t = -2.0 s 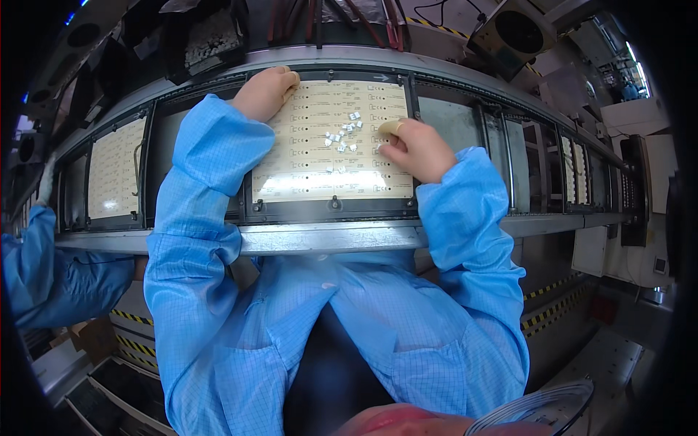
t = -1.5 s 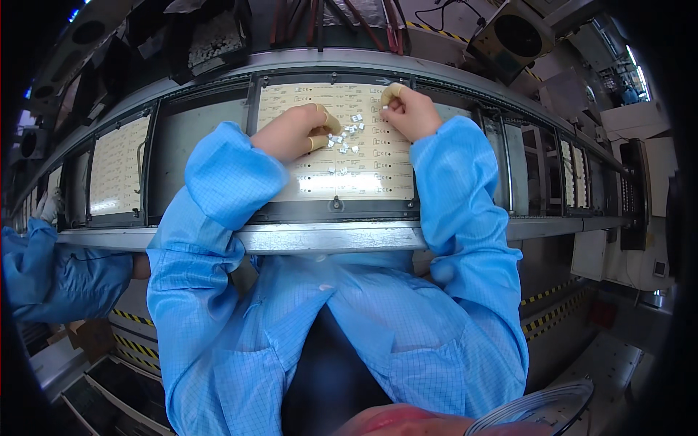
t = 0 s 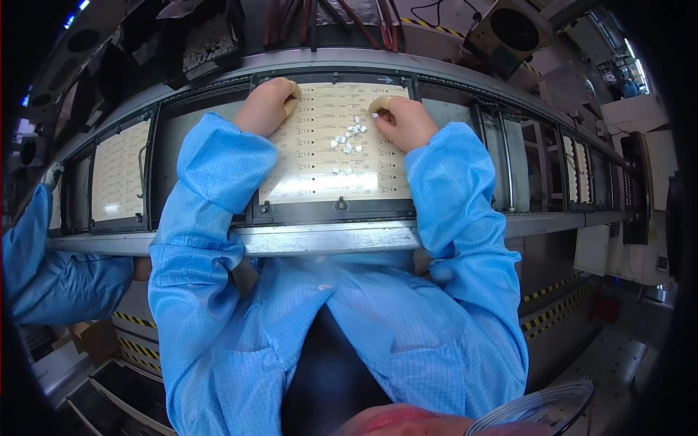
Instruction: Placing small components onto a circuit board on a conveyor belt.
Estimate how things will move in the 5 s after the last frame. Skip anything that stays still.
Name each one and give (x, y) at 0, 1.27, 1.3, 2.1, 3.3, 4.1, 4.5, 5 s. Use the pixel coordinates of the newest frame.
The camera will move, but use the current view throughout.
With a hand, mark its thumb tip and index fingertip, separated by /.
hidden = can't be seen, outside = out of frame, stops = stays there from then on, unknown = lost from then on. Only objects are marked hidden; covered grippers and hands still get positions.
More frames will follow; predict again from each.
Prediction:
small white component: (375, 116) (376, 105) (375, 106) (370, 97) stops
small white component: hidden hidden hidden (373, 127) (377, 114) (371, 109) stops
small white component: hidden hidden hidden hidden hidden (362, 127) (385, 130) (384, 130)
small white component: hidden (358, 119) (357, 119) (294, 109) stops
small white component: hidden hidden hidden hidden (329, 140) (289, 115) stops
left hand: (293, 101)/(296, 95) (351, 127)/(358, 119) (351, 126)/(358, 117) (290, 110)/(296, 103) (330, 149)/(329, 136) (285, 118)/(290, 109) (289, 121)/(291, 114) unknown
right hand: (377, 120)/(372, 110) (376, 110)/(376, 103) (375, 110)/(375, 103) (372, 130)/(375, 120) (376, 120)/(376, 114) (365, 130)/(361, 122) (390, 132)/(381, 126) (389, 134)/(380, 124)

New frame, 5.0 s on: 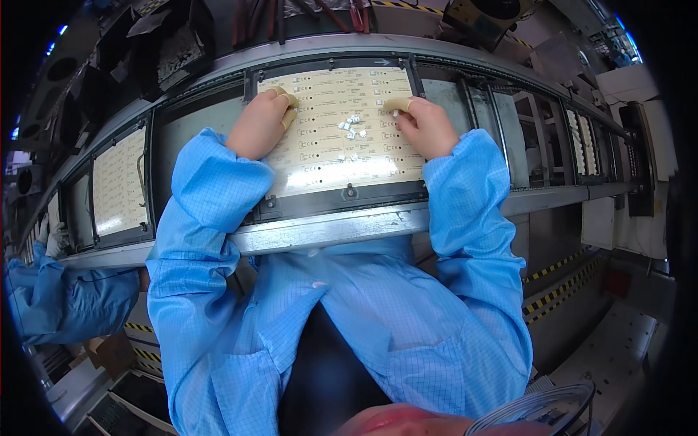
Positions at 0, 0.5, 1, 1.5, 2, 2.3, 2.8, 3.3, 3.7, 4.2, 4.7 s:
small white component: (396, 113) (385, 111) (385, 110) (380, 106) (376, 102) stops
small white component: hidden hidden hidden (358, 117) (386, 115) (393, 120) (393, 121) (388, 124) (381, 122) (376, 113) (376, 113)
small white component: hidden hidden hidden (332, 118) (282, 113) (290, 111) (297, 119) stops
small white component: hidden hidden hidden hidden hidden hidden hidden hidden (345, 155) (305, 139) (295, 130)
right hand: (400, 117)/(390, 108) (389, 114)/(382, 106) (388, 114)/(382, 108) (365, 123)/(364, 110) (388, 121)/(381, 111) (397, 123)/(389, 114) (395, 124)/(391, 110) (392, 124)/(389, 117) (385, 125)/(381, 118) (360, 148)/(361, 135) (360, 159)/(357, 150)

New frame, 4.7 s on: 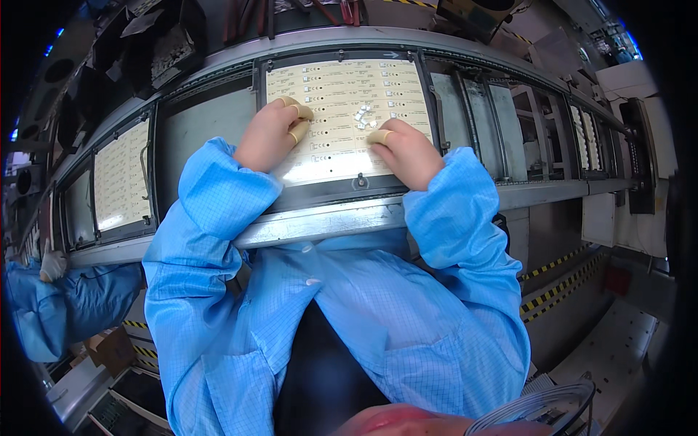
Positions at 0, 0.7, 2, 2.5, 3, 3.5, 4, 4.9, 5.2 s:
small white component: (369, 144) (407, 124) (399, 126) (396, 122) (392, 118) (388, 114) stops
small white component: hidden hidden hidden (375, 112) (390, 115) (412, 130) (397, 141) (393, 136) (389, 135)
small white component: hidden hidden (363, 108) (321, 107) (312, 134) (312, 134) hidden hidden (307, 134)
small white component: hidden hidden hidden hidden hidden hidden hidden (317, 118) (287, 137)
left hand: (303, 125)/(309, 117) (307, 127)/(310, 118) (361, 110)/(358, 101) (317, 113)/(322, 104) (308, 140)/(314, 130) (303, 141)/(311, 131) (334, 135)/(331, 128) (315, 124)/(316, 115) (283, 143)/(288, 134)
right hand: (374, 151)/(371, 141) (411, 129)/(407, 118) (400, 130)/(399, 121) (383, 117)/(381, 108) (396, 116)/(388, 109) (414, 134)/(409, 123) (400, 144)/(398, 135) (396, 141)/(393, 132) (392, 141)/(391, 133)

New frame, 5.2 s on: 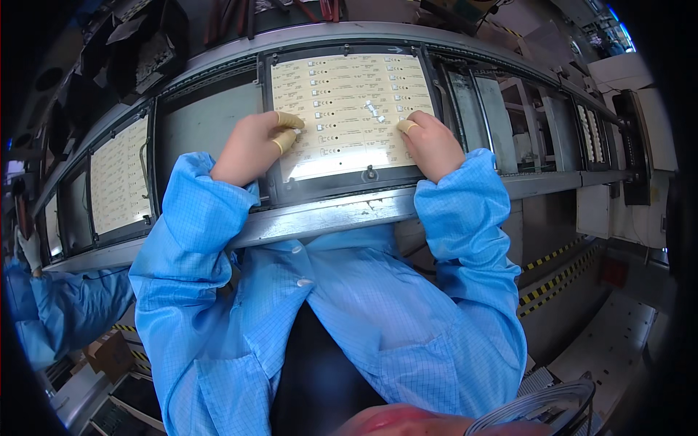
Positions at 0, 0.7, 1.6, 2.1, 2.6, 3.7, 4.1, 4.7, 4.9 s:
small white component: hidden (401, 130) (413, 151) (403, 145) (400, 141) (401, 133) stops
small white component: hidden hidden hidden hidden hidden (390, 124) (419, 139) (424, 148) (424, 150)
small white component: (298, 131) (316, 139) (313, 139) (316, 141) hidden hidden hidden hidden hidden
small white component: hidden hidden hidden hidden (361, 101) (310, 149) (319, 150) stops
left hand: (294, 137)/(298, 127) (315, 145)/(318, 137) (309, 146)/(312, 138) (307, 150)/(312, 140) (355, 109)/(357, 98) (306, 155)/(314, 147) (314, 155)/(323, 146) (315, 159)/(315, 153) (317, 158)/(316, 152)
right hand: (403, 136)/(402, 127) (399, 133)/(400, 125) (414, 155)/(414, 146) (409, 149)/(406, 138) (403, 148)/(401, 139) (392, 128)/(392, 117) (417, 144)/(418, 133) (423, 152)/(422, 143) (423, 154)/(422, 145)

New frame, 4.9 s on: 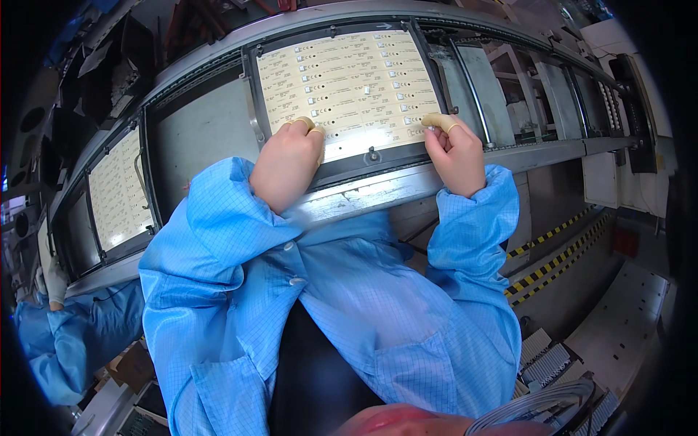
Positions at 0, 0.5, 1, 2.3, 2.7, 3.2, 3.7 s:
small white component: (430, 128) (421, 131) (406, 135) hidden (389, 125) stops
small white component: (366, 90) (366, 90) (369, 88) (322, 145) (324, 151) (351, 140) hidden
left hand: (317, 146)/(315, 140) (317, 150)/(320, 140) (363, 96)/(367, 86) (311, 144)/(324, 143) (293, 142)/(297, 138) (227, 26)/(212, 34) (209, 20)/(209, 33)
right hand: (428, 132)/(427, 123) (421, 135)/(422, 125) (412, 137)/(411, 129) (405, 144)/(403, 119) (329, 156)/(324, 144) (354, 144)/(351, 136) (348, 157)/(341, 147)

